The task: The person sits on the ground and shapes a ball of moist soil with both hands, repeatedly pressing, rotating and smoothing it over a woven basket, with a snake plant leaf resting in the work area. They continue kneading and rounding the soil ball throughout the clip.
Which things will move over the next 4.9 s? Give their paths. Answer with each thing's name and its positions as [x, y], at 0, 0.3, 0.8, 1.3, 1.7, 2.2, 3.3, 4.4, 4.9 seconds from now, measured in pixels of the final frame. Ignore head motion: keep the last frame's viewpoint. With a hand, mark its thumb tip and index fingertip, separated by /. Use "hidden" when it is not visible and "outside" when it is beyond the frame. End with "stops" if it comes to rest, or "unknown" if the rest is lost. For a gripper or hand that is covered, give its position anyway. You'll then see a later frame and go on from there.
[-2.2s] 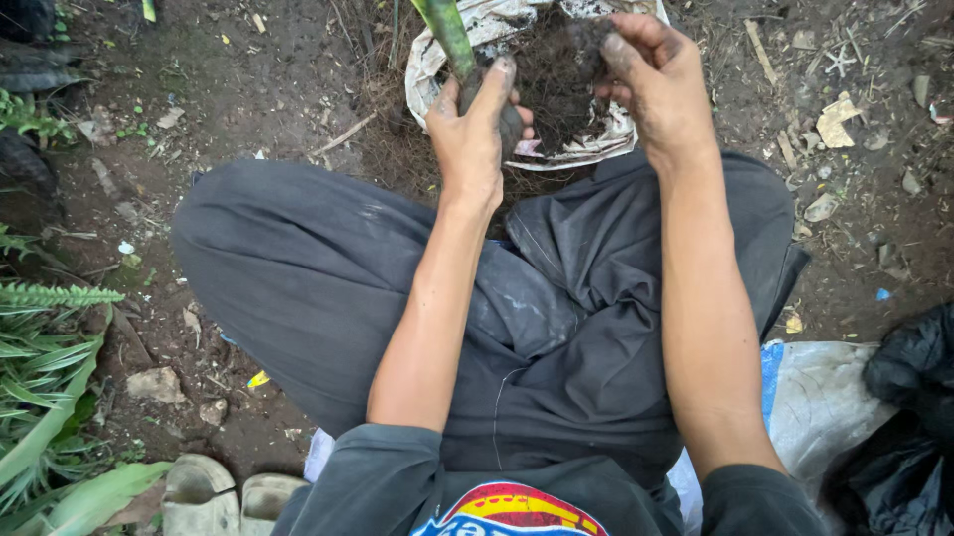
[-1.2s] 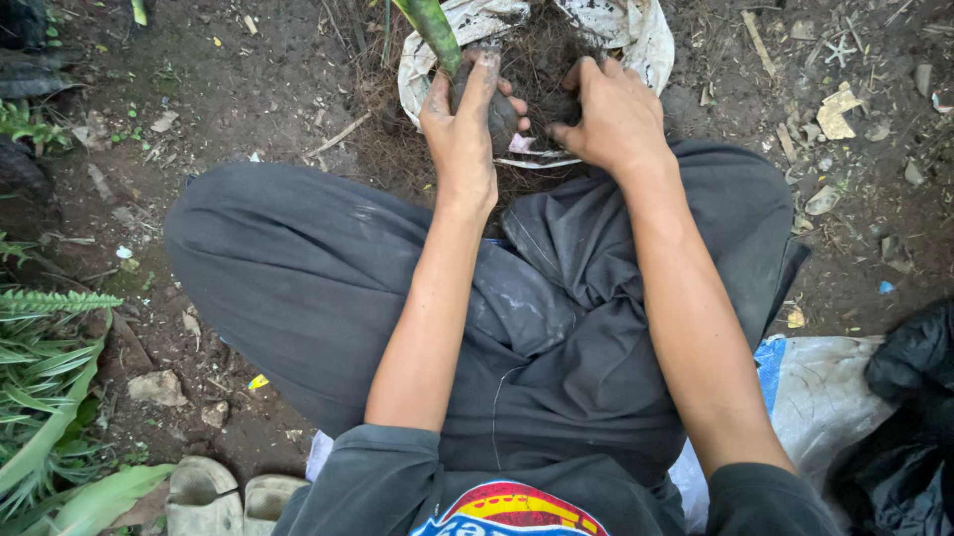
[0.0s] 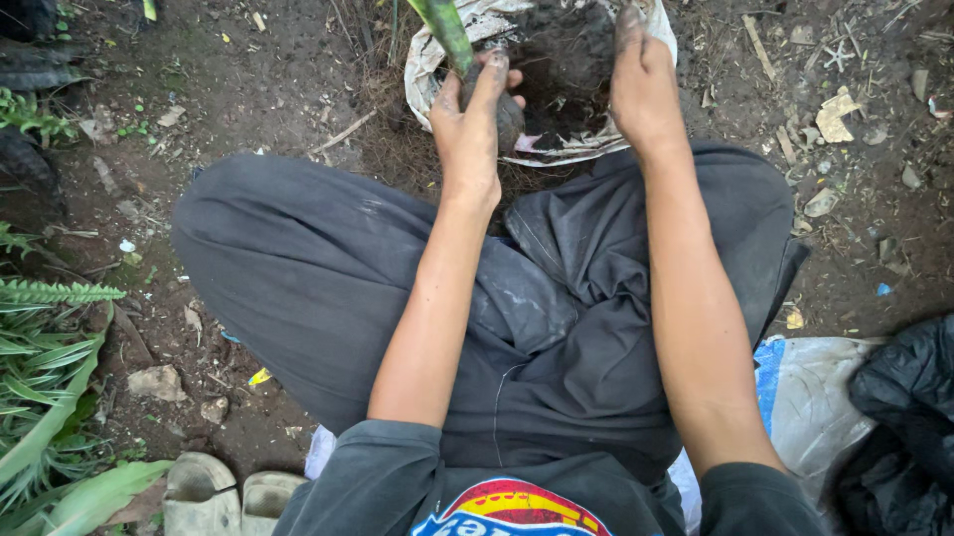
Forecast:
soil ball with snake plant leaf: [495, 109] [505, 111] [501, 112] [497, 111] [498, 113] [494, 110] [476, 104] [486, 101] [489, 85]
clump of moist soil: [584, 42] [582, 43] [556, 49] [564, 51] [573, 50] [588, 45] [648, 33] outside [620, 16]
left hand: [495, 63]/[497, 54] [530, 71]/[519, 59] [523, 73]/[518, 69] [513, 70]/[510, 64] [514, 67]/[513, 62] [508, 64]/[503, 54] [497, 62]/[484, 48] [502, 64]/[497, 58] [511, 53]/[484, 30]
right hand: [630, 17]/[621, 67] [638, 23]/[613, 57] [578, 50]/[586, 35] [613, 25]/[595, 47] [623, 30]/[599, 34] [635, 19]/[615, 5] [656, 20]/[663, 5] [656, 9]/outside [618, 32]/[621, 11]

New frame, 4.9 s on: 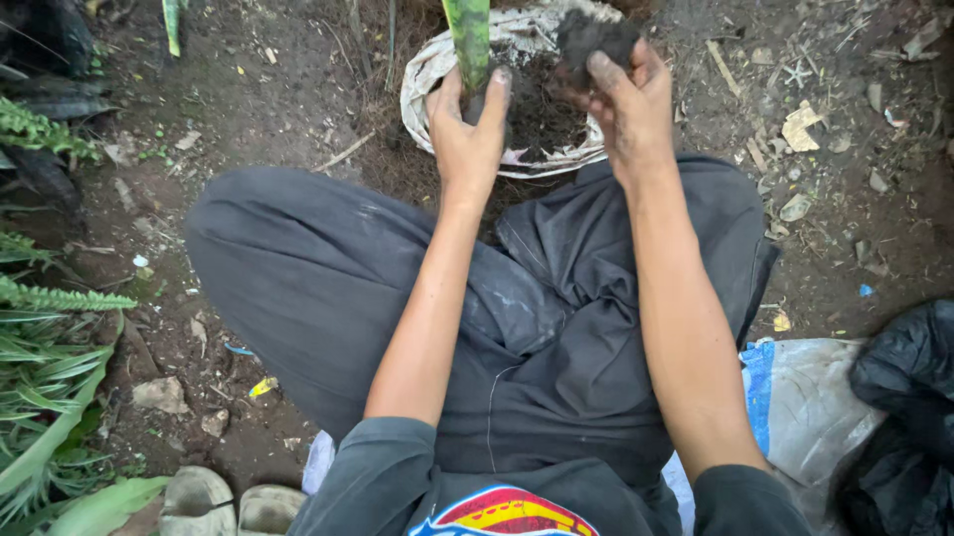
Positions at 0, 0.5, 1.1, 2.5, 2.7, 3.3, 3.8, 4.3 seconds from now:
soil ball with snake plant leaf: [480, 110] [494, 73] [511, 61] [556, 129] [566, 126] [588, 130] [546, 109] [539, 119]
clump of moist soil: [596, 45] [591, 61] [567, 100] hidden hidden hidden hidden hidden
left hand: [499, 80]/[474, 62] [490, 28]/outside [479, 37]/outside [519, 114]/[557, 83] [543, 116]/[566, 85] [560, 116]/[578, 81] [496, 79]/[498, 26] [536, 111]/[537, 78]
right hand: [595, 58]/[597, 40] [585, 60]/[580, 53] [547, 108]/[556, 81] [602, 120]/[554, 63] [576, 136]/[556, 65] [652, 123]/[559, 69] [570, 154]/[572, 52] [549, 169]/[568, 62]

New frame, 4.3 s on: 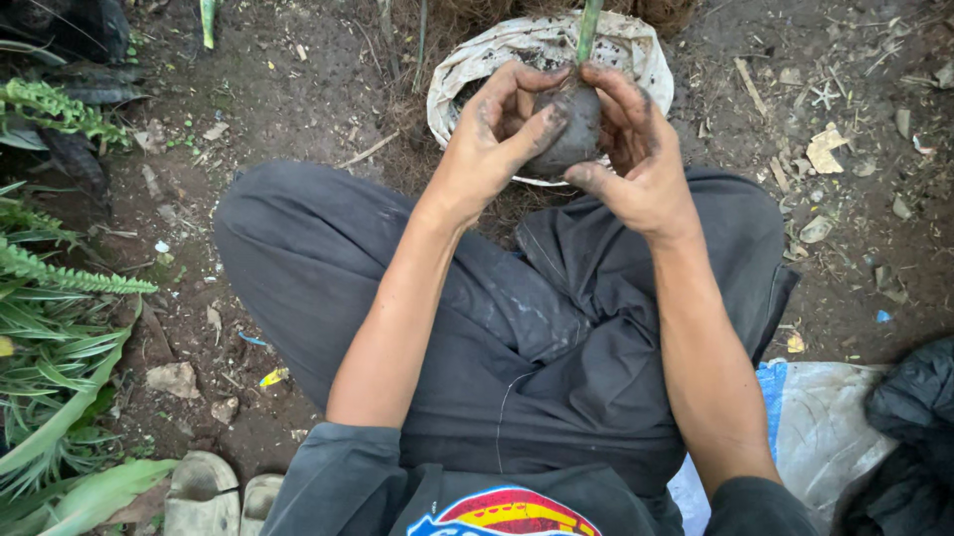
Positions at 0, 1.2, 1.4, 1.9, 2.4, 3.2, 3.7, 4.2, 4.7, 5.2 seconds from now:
soil ball with snake plant leaf: [563, 128] [581, 150] [577, 159] [589, 151] [574, 139] [587, 129] [599, 152] [625, 130] [582, 117] [544, 136]
left hand: [561, 120]/[563, 87] [542, 83]/[557, 73] [554, 108]/[555, 73] [560, 100]/[567, 65] [541, 78]/[568, 90] [539, 86]/[559, 75] [524, 86]/[558, 85] [527, 86]/[561, 89] [558, 86]/[568, 66] [532, 75]/[568, 89]
right hand: [570, 178]/[595, 73] [616, 109]/[585, 102] [586, 115]/[577, 113] [618, 99]/[586, 103] [612, 105]/[575, 100] [624, 103]/[594, 90] [603, 104]/[595, 106] [674, 84]/[628, 71] [645, 86]/[600, 66] [532, 190]/[561, 88]

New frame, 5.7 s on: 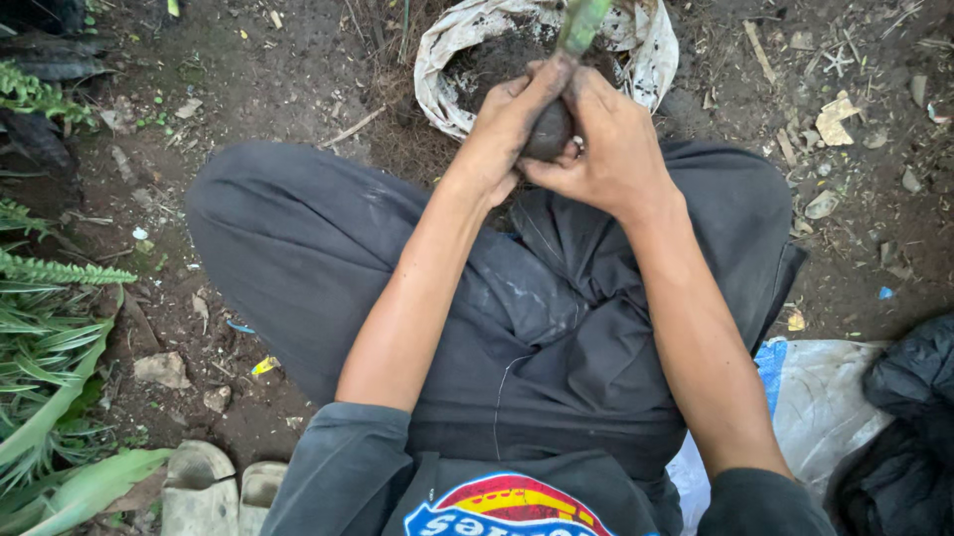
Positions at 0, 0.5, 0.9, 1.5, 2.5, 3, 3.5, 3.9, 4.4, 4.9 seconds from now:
soil ball with snake plant leaf: [547, 127] [543, 119] [540, 139] [538, 141] [627, 89] [460, 77] [464, 73] [477, 81] [492, 95] [515, 114]
clump of moist soil: hidden hidden hidden hidden hidden hidden hidden [557, 66] [564, 53] [588, 44]
left hand: [553, 64]/[573, 93] [506, 27]/[566, 50] [535, 51]/[560, 116] [535, 64]/[572, 114] [556, 63]/[556, 33] [469, 41]/[463, 33] [469, 26]/[458, 9] [469, 24]/[468, 11] [502, 34]/[498, 11] [553, 64]/[535, 67]
right hand: [530, 162]/[544, 69] [528, 158]/[548, 73] [526, 174]/[543, 93] [518, 178]/[540, 103] [645, 29]/[632, 42] [633, 23]/[613, 22] [538, 91]/[536, 58] [511, 127]/[544, 55] [575, 78]/[591, 54] [608, 42]/[625, 30]

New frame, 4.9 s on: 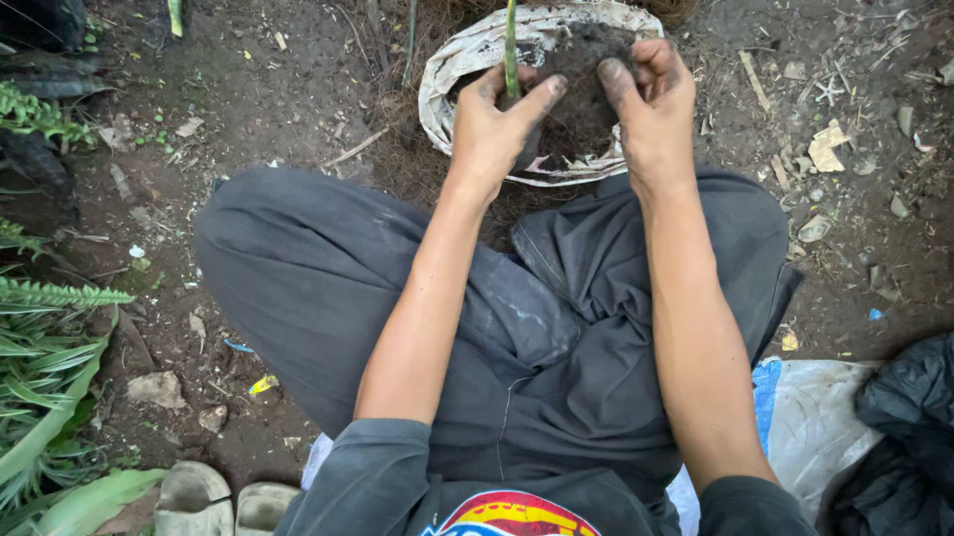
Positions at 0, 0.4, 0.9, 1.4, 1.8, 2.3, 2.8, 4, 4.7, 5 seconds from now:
soil ball with snake plant leaf: [516, 134] [487, 119] [519, 139] [489, 114] [518, 128] [486, 109] [517, 126] [512, 118] [504, 99] [507, 94]
clump of moist soil: [587, 67] [656, 58] [576, 99] [608, 68] [582, 81] [616, 54] [581, 91] [623, 94] [587, 66] [561, 86]
left hand: [554, 86]/[535, 88] [509, 62]/[489, 64] [540, 80]/[547, 71] [509, 57]/[501, 45] [556, 81]/[547, 76] [509, 61]/[498, 64] [550, 81]/[546, 68] [527, 64]/[527, 68] [483, 62]/[486, 42] [493, 62]/[494, 35]
right hand: [607, 66]/[624, 55] [659, 35]/[669, 26] [580, 109]/[586, 78] [611, 74]/[632, 48] [581, 88]/[589, 56] [612, 66]/[621, 38] [592, 68]/[595, 65] [675, 44]/[634, 89] [605, 61]/[619, 70] [580, 90]/[593, 77]

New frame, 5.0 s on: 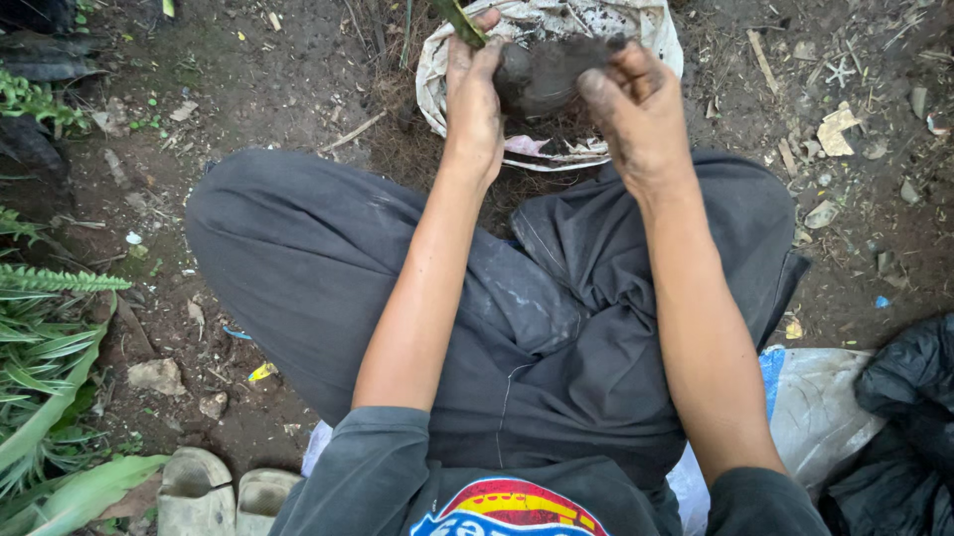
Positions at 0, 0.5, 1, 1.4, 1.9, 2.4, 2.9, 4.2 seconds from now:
soil ball with snake plant leaf: [508, 77] [528, 95] [534, 79] [607, 87] [583, 102] [588, 113] [591, 116] [578, 123]
left hand: [494, 45]/[495, 17] [501, 33]/[521, 45] [458, 39]/[523, 21] [498, 47]/[555, 20] [540, 72]/[533, 15] [542, 77]/[511, 42] [554, 81]/[578, 61] [567, 93]/[567, 51]
right hand: [582, 72]/[596, 59] [537, 106]/[562, 60] [529, 128]/[567, 30] [582, 64]/[589, 52] [621, 71]/[609, 40] [634, 42]/[583, 72] [634, 52]/[588, 86] [581, 82]/[566, 76]

